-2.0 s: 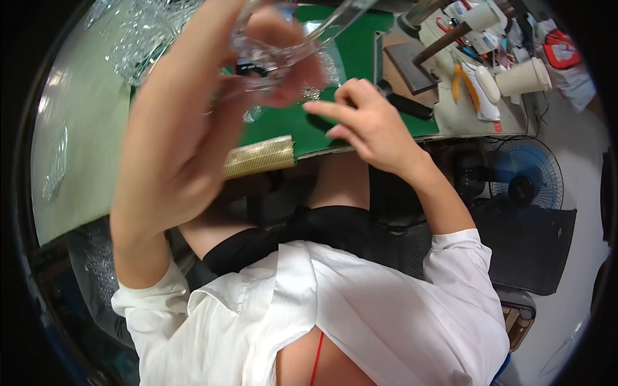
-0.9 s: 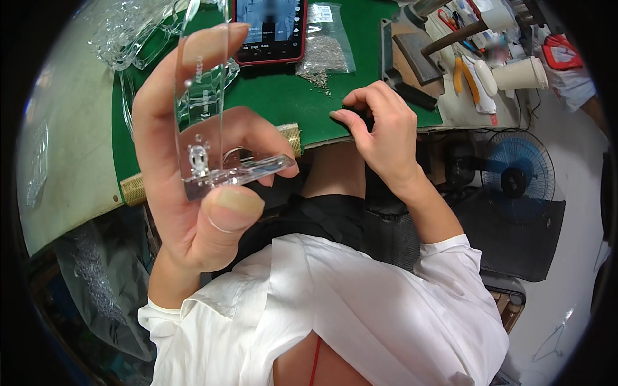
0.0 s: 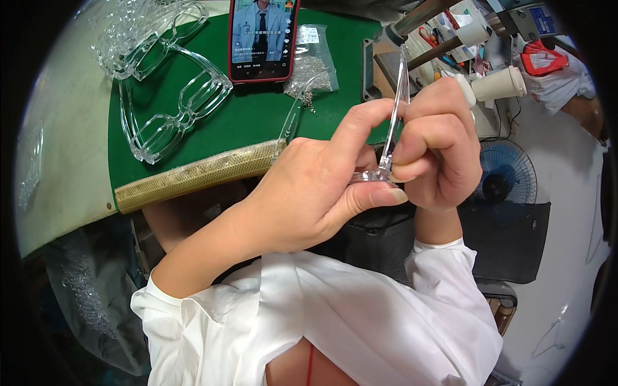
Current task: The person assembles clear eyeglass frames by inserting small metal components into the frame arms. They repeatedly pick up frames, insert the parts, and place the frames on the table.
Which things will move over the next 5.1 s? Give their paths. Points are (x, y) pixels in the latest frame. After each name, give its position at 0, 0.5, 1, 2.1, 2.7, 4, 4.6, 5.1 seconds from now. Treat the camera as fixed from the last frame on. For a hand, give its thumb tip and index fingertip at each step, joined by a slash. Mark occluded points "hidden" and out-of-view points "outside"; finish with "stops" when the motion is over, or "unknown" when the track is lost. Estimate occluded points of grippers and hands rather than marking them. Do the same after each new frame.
clear eyeglass frame: (369, 172) (371, 162) (374, 161) (305, 92) (349, 141) (455, 70) (476, 51) (465, 44)
left hand: (393, 195)/(381, 104) (400, 188)/(379, 101) (393, 181)/(382, 99) (303, 148)/(294, 7) (386, 165)/(350, 71) (421, 88)/(417, 78) (454, 69)/(438, 65) (456, 66)/(440, 65)
right hand: (383, 175)/(399, 139) (382, 154)/(397, 131) (385, 149)/(400, 129) (341, 115)/(342, 111) (384, 114)/(387, 111) (476, 63)/(451, 55) (490, 45)/(478, 40) unknown

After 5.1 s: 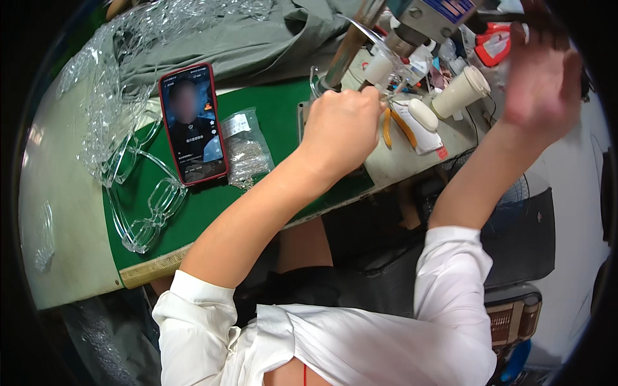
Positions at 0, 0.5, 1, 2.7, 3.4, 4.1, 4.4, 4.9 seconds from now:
clear eyeglass frame: (379, 82) (260, 150) (73, 251) stops
clear eyeglass frame: (160, 220) (160, 220) (160, 220) (177, 284) (225, 275) (283, 243) (279, 245) (278, 245)
left hand: (384, 106)/(368, 111) (259, 159)/(269, 146) (74, 263)/(87, 268) (189, 300)/(167, 220) (250, 315)/(219, 221) (292, 265)/(276, 194) (290, 259)/(267, 191) (291, 258)/(266, 191)
right hand: (565, 70)/(564, 54) (492, 82)/(503, 63) (322, 167)/(322, 157) (279, 192)/(282, 185) (291, 193)/(295, 190) (284, 237)/(287, 226) (279, 234)/(284, 221) (276, 228)/(281, 218)

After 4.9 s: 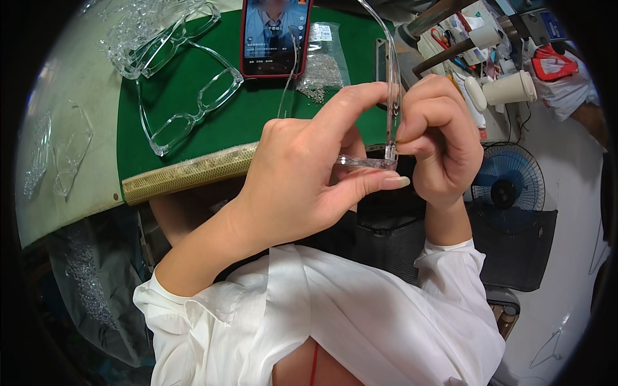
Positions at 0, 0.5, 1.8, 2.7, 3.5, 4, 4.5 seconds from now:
clear eyeglass frame: (370, 159) (368, 150) (470, 53) (439, 51) (132, 184) (167, 176) (199, 172)
left hand: (378, 179)/(378, 94) (389, 187)/(382, 101) (460, 69)/(459, 65) (445, 77)/(457, 37) (117, 188)/(143, 82) (156, 177)/(152, 67) (199, 188)/(182, 59)
right hand: (388, 135)/(402, 123) (393, 145)/(404, 131) (511, 59)/(493, 46) unknown

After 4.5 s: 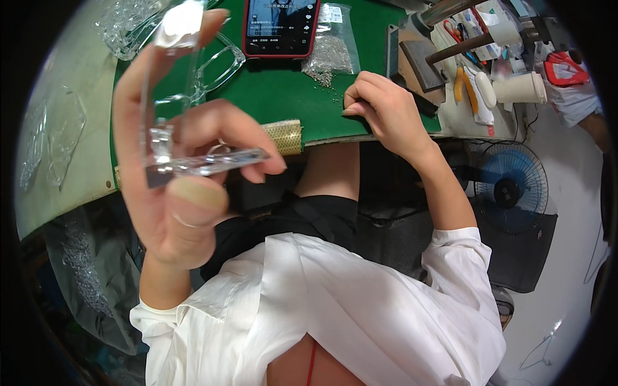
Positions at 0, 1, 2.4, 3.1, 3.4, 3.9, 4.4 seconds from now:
clear eyeglass frame: (191, 159) (402, 146) (410, 142) (470, 76) (499, 62) (504, 49) (497, 53)
left hand: (177, 192)/(176, 33) (416, 168)/(403, 68) (438, 168)/(405, 72) (461, 101)/(457, 53) (466, 80)/(453, 67) (481, 60)/(462, 56) (480, 61)/(466, 61)
right hand: (348, 107)/(358, 101) (413, 121)/(430, 111) (419, 129)/(434, 110) (474, 84)/(462, 67) (507, 63)/(499, 55) (545, 58)/(544, 51) unknown

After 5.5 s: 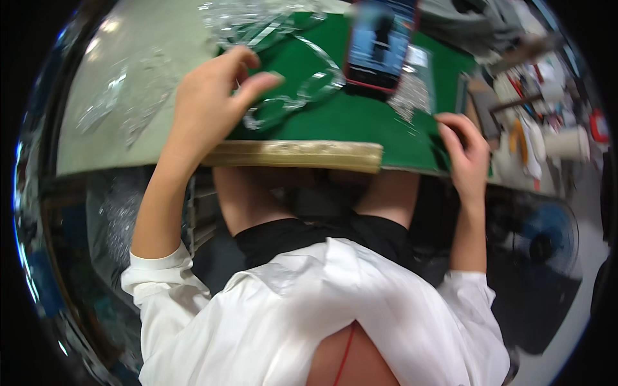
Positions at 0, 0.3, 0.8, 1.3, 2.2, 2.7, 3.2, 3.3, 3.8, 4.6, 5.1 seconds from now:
clear eyeglass frame: (290, 96) (300, 105) (338, 144) (350, 155) (450, 190) (448, 188) (449, 186) (449, 186) (454, 184) (530, 120) (546, 110)
left hand: (272, 79)/(251, 66) (322, 96)/(336, 85) (355, 146)/(346, 89) (367, 174)/(357, 83) (450, 213)/(470, 138) (452, 213)/(466, 139) (448, 209)/(468, 138) (449, 209)/(467, 138) (453, 208)/(469, 136) (510, 134)/(516, 126) (531, 115)/(531, 111)
right hand: (446, 126)/(443, 123) (424, 141)/(425, 129) (425, 137)/(424, 134) (415, 139)/(421, 138) (470, 187)/(484, 173) (469, 187)/(479, 167) (470, 178)/(482, 164) (472, 178)/(481, 164) (475, 186)/(484, 169) (552, 127)/(539, 105) unknown

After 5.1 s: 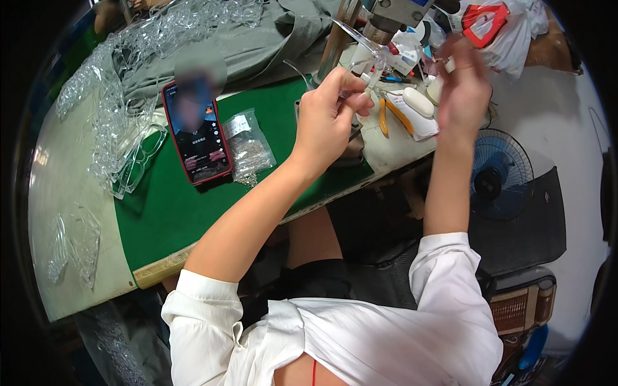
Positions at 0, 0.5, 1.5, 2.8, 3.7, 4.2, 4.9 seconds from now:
clear eyeglass frame: (372, 77) (370, 72) (129, 231) (138, 278) (192, 277) (198, 275) (200, 276)
dark metal press lever: (449, 6) (486, 15) hidden hidden hidden hidden hidden
left hand: (362, 95)/(360, 92) (362, 84)/(360, 81) (129, 258)/(115, 224) (147, 282)/(115, 221) (199, 293)/(161, 203) (218, 283)/(167, 205) (221, 283)/(170, 206)
right hand: (463, 43)/(450, 40) (546, 47)/(529, 38) (286, 209)/(279, 183) (279, 189)/(279, 183) (290, 182)/(296, 177) (293, 189)/(294, 187) (297, 179)/(302, 177)

